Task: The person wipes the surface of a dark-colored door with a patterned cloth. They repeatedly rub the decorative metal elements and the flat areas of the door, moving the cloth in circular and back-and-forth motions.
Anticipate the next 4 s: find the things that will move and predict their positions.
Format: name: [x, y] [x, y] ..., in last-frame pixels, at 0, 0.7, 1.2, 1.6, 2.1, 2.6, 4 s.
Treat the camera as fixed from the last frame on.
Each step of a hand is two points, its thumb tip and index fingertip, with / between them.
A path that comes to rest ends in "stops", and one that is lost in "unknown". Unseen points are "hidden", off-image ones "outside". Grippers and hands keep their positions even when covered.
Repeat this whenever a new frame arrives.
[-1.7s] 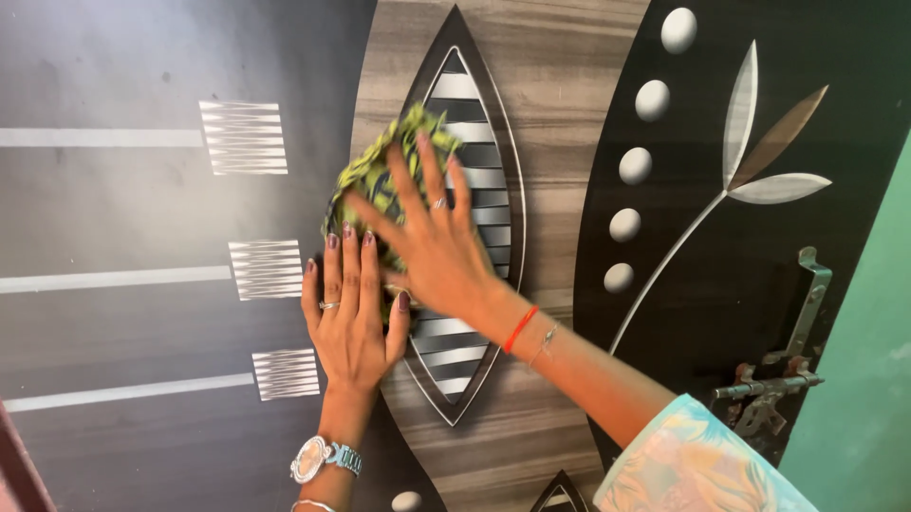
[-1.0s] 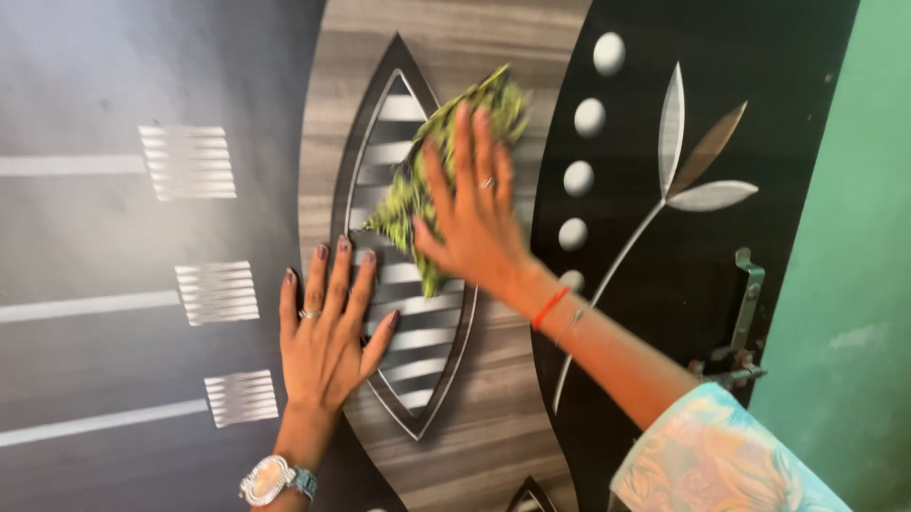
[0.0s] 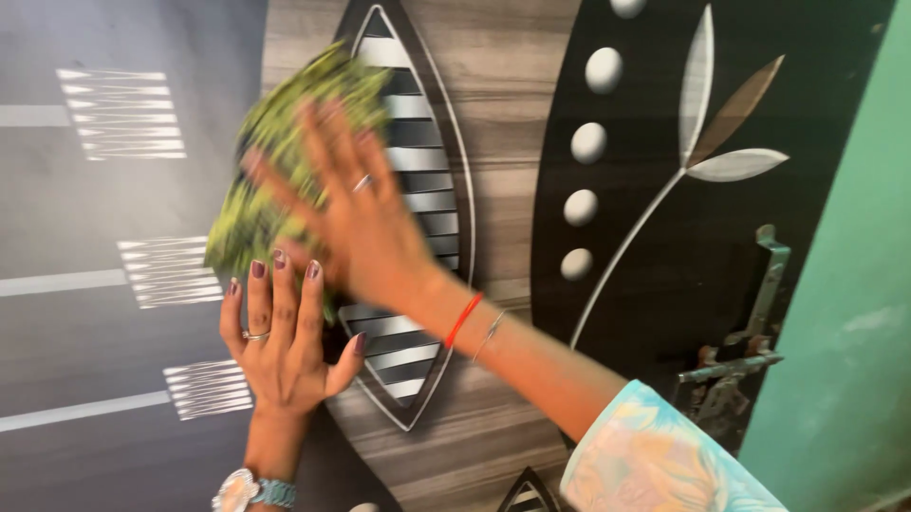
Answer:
yellow-green and black patterned cloth: [296, 171] [534, 131] [478, 415] [571, 145] [386, 188] [415, 375] [494, 349]
left hand: [358, 323]/[310, 263] [359, 300]/[325, 242] [357, 301]/[327, 246] [354, 297]/[325, 246] [346, 301]/[315, 245] [336, 300]/[296, 246] [332, 290]/[311, 235]
right hand: [276, 239]/[254, 156] [494, 185]/[509, 103] [482, 437]/[433, 414] [508, 178]/[554, 118] [384, 237]/[362, 161] [408, 389]/[351, 372] [485, 370]/[459, 329]

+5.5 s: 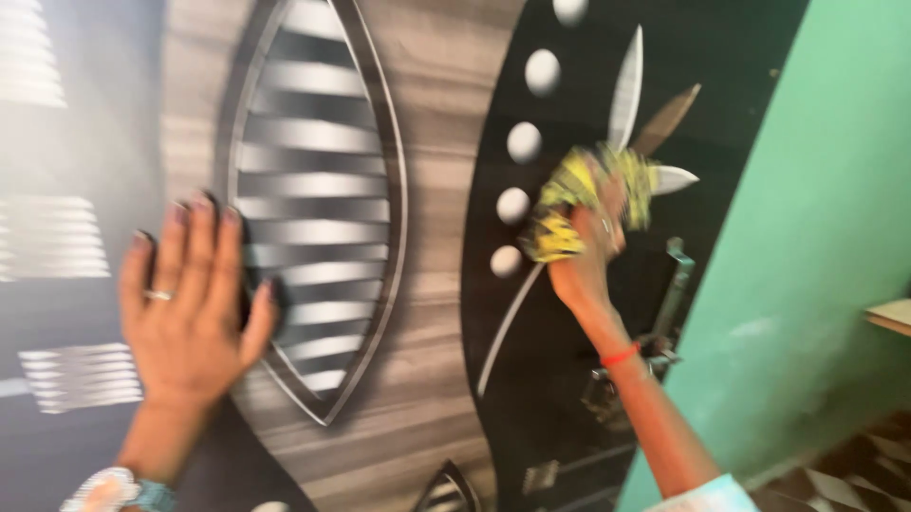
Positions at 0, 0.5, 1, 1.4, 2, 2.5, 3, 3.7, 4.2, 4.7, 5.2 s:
yellow-green and black patterned cloth: [587, 202] [335, 313] [328, 323] [336, 343] [131, 200] [351, 363] [254, 223] [192, 195] [344, 94] [420, 349] [390, 258]
left hand: [263, 274]/[226, 208] [301, 342]/[322, 294] [329, 356]/[331, 292] [319, 373]/[322, 311] [208, 191]/[187, 213] [352, 388]/[370, 327] [293, 260]/[286, 227] [243, 259]/[229, 222] [357, 168]/[355, 104] [432, 388]/[476, 335] [398, 323]/[406, 266]
right hand: [559, 219]/[580, 178] [317, 375]/[295, 312] [336, 369]/[319, 316] [429, 261]/[411, 216] [430, 265]/[414, 224] [435, 259]/[424, 215] [439, 262]/[426, 219] [474, 259]/[468, 218] [491, 260]/[494, 215] [515, 256]/[535, 216] [476, 279]/[484, 237]

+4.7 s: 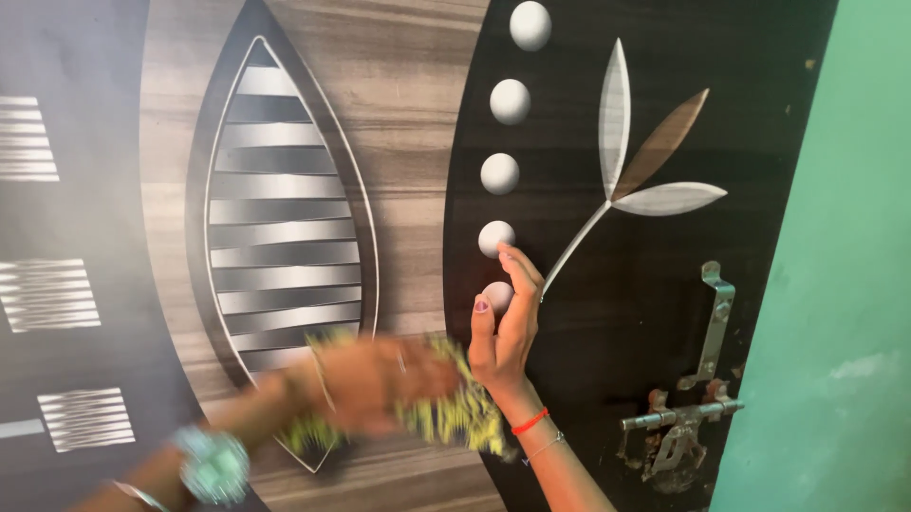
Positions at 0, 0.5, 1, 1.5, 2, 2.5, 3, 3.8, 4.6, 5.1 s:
yellow-green and black patterned cloth: [406, 395] [380, 302] [193, 185] [225, 373] outside outside outside outside outside [4, 374]
left hand: [416, 438]/[467, 382] [385, 368]/[398, 309] [244, 235]/[211, 155] [258, 396]/[226, 360] [42, 432]/outside outside outside outside outside [72, 388]/[55, 361]
right hand: [488, 298]/[508, 255] [447, 323]/[450, 279] [438, 341]/[424, 305] [353, 327]/[355, 290] [250, 335]/[272, 268] [251, 337]/[271, 271] [247, 338]/[270, 271] [244, 343]/[267, 276] [255, 337]/[276, 276] [256, 334]/[272, 274]

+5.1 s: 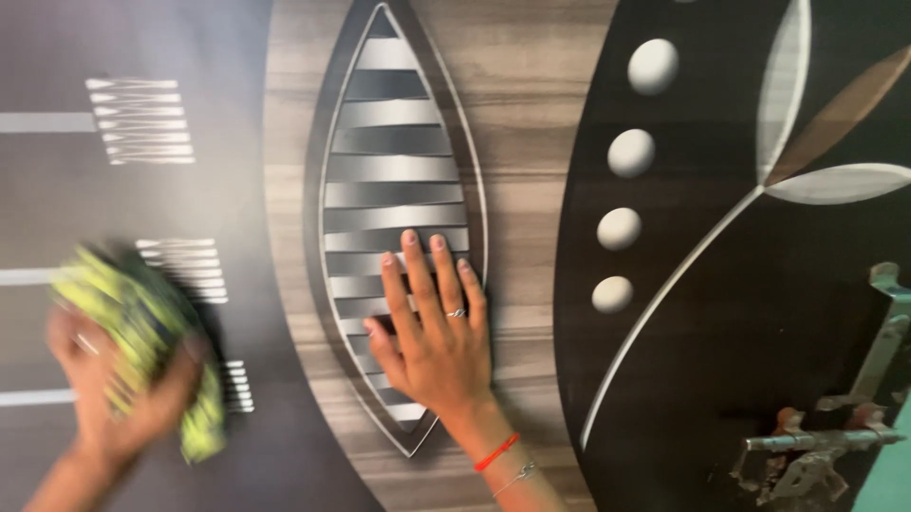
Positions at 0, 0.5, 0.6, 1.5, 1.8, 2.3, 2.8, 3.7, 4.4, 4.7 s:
yellow-green and black patterned cloth: [145, 334] [353, 305] [359, 326] [344, 346] [269, 271] outside outside [170, 62] [400, 114] [431, 372]
left hand: [200, 352]/[185, 324] [371, 361]/[385, 301] [372, 374]/[388, 319] [356, 373]/[344, 301] [278, 366]/[238, 313] [255, 391]/[179, 345] [220, 414]/[134, 372] [233, 410]/[168, 355] [276, 388]/[210, 333] [283, 373]/[222, 315]
right hand: [369, 316]/[387, 253] [346, 404]/[335, 395] [343, 418]/[322, 401] [336, 368]/[370, 315] [236, 315]/[289, 261] outside outside [153, 104]/[106, 31] [390, 160]/[366, 82] [389, 403]/[404, 360]

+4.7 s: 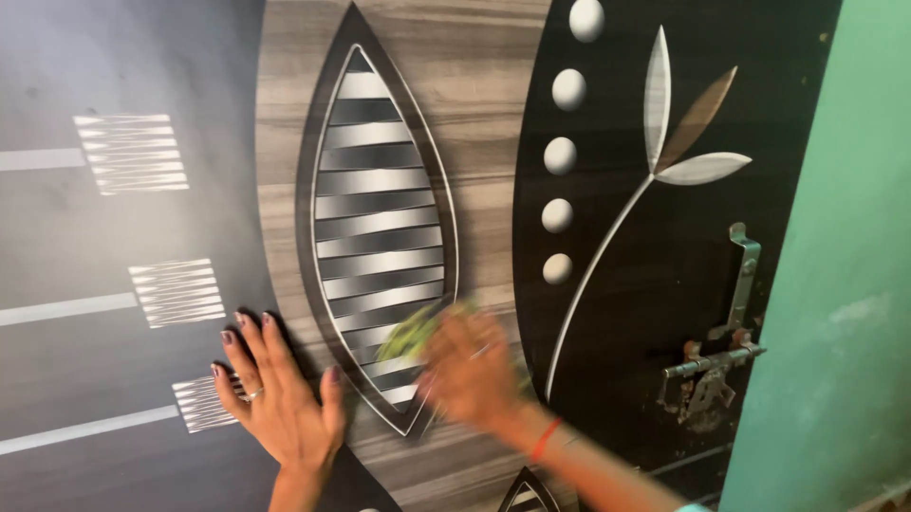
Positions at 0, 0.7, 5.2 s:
yellow-green and black patterned cloth: [441, 348] [466, 334] [536, 148]
left hand: [326, 363]/[264, 321] [348, 356]/[292, 314] unknown
right hand: [411, 379]/[418, 343] [428, 354]/[451, 332] [492, 163]/[514, 114]

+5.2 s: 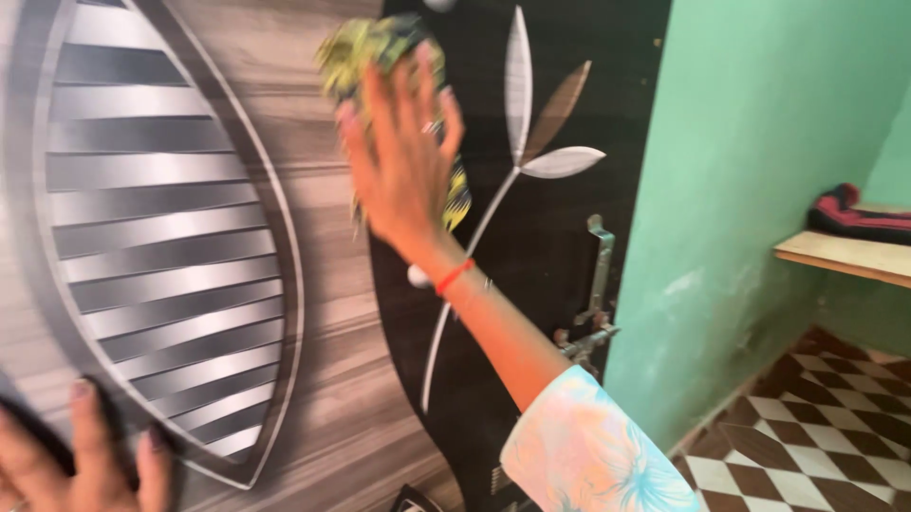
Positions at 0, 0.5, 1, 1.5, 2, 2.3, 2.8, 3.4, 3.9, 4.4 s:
yellow-green and black patterned cloth: [391, 114] [332, 464] [36, 366] outside outside outside [192, 120] [333, 405] [398, 388] [268, 128]
right hand: [339, 131]/[361, 70] [324, 504]/outside [52, 433]/outside outside outside outside [195, 198]/[119, 130] [356, 413]/[303, 413] [396, 410]/[368, 389] [217, 190]/[198, 115]

